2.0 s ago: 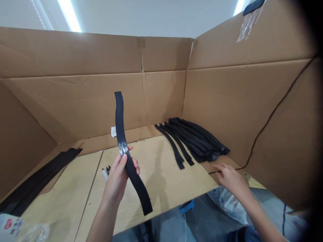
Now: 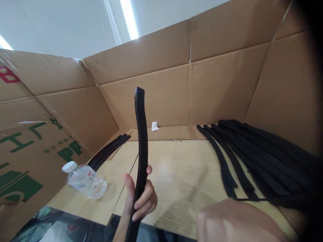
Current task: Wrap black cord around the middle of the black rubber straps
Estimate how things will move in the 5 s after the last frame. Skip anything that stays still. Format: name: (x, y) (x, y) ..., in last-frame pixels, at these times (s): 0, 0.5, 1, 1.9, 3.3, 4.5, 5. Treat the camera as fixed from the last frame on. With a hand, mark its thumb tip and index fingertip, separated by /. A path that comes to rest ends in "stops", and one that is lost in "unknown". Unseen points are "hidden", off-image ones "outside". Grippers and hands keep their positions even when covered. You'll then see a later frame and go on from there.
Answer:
black rubber strap: (142, 169) (157, 129) (172, 129) (172, 131) (172, 132) (167, 127) (162, 156)
black cord: hidden (227, 179) (212, 123) (185, 121) (189, 119) (180, 118) (225, 111)
left hand: (127, 173)/(148, 173) (163, 119)/(159, 107) (178, 128)/(179, 124) (175, 128)/(177, 133) (175, 125)/(173, 138) (167, 124)/(167, 139) (173, 162)/(159, 163)

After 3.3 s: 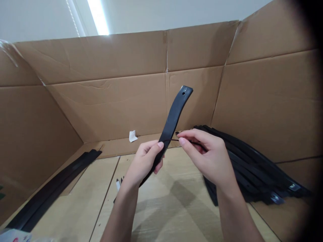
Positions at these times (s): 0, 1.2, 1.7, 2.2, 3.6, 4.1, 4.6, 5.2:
black rubber strap: (160, 151) (155, 147) (150, 190) (111, 216) (165, 143) (165, 143) (164, 146) (162, 172)
black cord: (192, 143) (181, 146) (221, 138) (194, 155) (192, 147) (192, 152) (196, 148) (250, 133)
left hand: (164, 142)/(162, 158) (155, 143)/(155, 163) (166, 196)/(148, 202) (140, 219)/(129, 223) (165, 135)/(163, 151) (165, 137)/(163, 155) (164, 140)/(162, 157) (162, 171)/(164, 181)
right hand: (180, 140)/(178, 138) (168, 143)/(188, 154) (163, 174)/(183, 160) (154, 201)/(174, 179) (179, 138)/(198, 157) (180, 144)/(200, 164) (181, 141)/(203, 159) (175, 156)/(179, 164)

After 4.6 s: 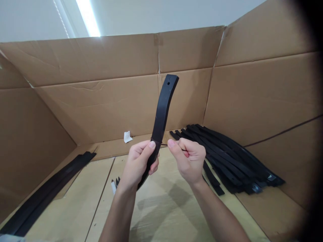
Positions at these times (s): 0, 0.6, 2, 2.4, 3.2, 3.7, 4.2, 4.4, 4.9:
black rubber strap: (155, 148) (152, 172) (126, 191) (158, 151) (150, 152) (147, 155) (158, 205) (156, 216) (128, 188)
black cord: (182, 149) (226, 136) (197, 159) (191, 149) (232, 135) (221, 136) (236, 135) (239, 137) (273, 147)
left hand: (154, 142)/(153, 158) (151, 171)/(153, 180) (145, 180)/(141, 189) (170, 149)/(161, 151) (152, 152)/(155, 152) (147, 154)/(155, 157) (168, 211)/(158, 216) (164, 224)/(155, 228) (144, 183)/(133, 190)
right hand: (169, 143)/(188, 159) (162, 158)/(168, 164) (160, 174)/(179, 183) (181, 151)/(199, 169) (160, 150)/(179, 166) (159, 152)/(173, 166) (154, 176)/(180, 174) (157, 198)/(182, 180) (160, 182)/(183, 187)

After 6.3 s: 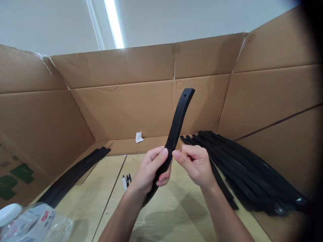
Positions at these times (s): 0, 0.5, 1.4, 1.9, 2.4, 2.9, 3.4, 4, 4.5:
black rubber strap: (167, 155) (165, 159) (163, 156) (162, 155) (161, 154) (166, 167) (174, 177) (173, 178) (166, 154)
black cord: (240, 138) (230, 137) (234, 145) (244, 155) (233, 146) (288, 185) outside (296, 116) (259, 120)
right hand: (172, 152)/(191, 165) (173, 156)/(188, 165) (167, 150)/(175, 159) (170, 150)/(167, 151) (166, 164)/(161, 143) (171, 183)/(163, 154) (184, 196)/(172, 161) (180, 195)/(173, 179) (168, 161)/(164, 154)

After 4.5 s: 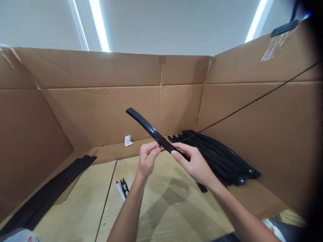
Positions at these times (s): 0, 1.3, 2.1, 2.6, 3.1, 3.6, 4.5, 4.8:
black rubber strap: (169, 147) (144, 140) (144, 144) (144, 148) (144, 151) (150, 139) (146, 141) (139, 140)
black cord: (230, 115) (196, 126) (190, 126) (192, 136) (192, 136) (192, 135) (192, 125) (188, 126)
left hand: (160, 147)/(153, 157) (139, 140)/(136, 150) (144, 139)/(140, 151) (132, 143)/(136, 150) unknown
right hand: (171, 152)/(166, 148) (146, 142)/(141, 145) (151, 149)/(144, 140) (148, 155)/(142, 146) (150, 158)/(144, 151) (153, 147)/(147, 140) (156, 152)/(146, 137) (149, 156)/(147, 136)

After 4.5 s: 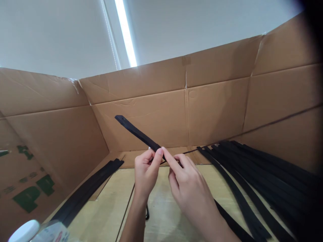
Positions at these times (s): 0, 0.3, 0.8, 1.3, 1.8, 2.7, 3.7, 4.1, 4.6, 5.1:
black rubber strap: (164, 154) (155, 152) (158, 149) (154, 149) (150, 156) (152, 155) (151, 152) (145, 150) (145, 149) (142, 153)
black cord: (232, 137) (226, 138) (223, 142) (224, 147) (221, 136) (218, 154) (217, 150) (212, 146) (208, 136) (211, 137)
left hand: (161, 150)/(157, 165) (146, 149)/(149, 157) (140, 149)/(142, 165) (140, 149)/(141, 165) (138, 145)/(139, 160) (145, 152)/(136, 166) (140, 148)/(141, 161) (129, 148)/(132, 156) (126, 147)/(134, 150) (126, 145)/(131, 150)
right hand: (175, 170)/(163, 149) (166, 173)/(164, 148) (170, 163)/(166, 151) (171, 164)/(165, 152) (170, 174)/(152, 160) (169, 171)/(164, 163) (173, 169)/(162, 148) (167, 173)/(161, 153) (171, 168)/(160, 153) (177, 166)/(158, 156)

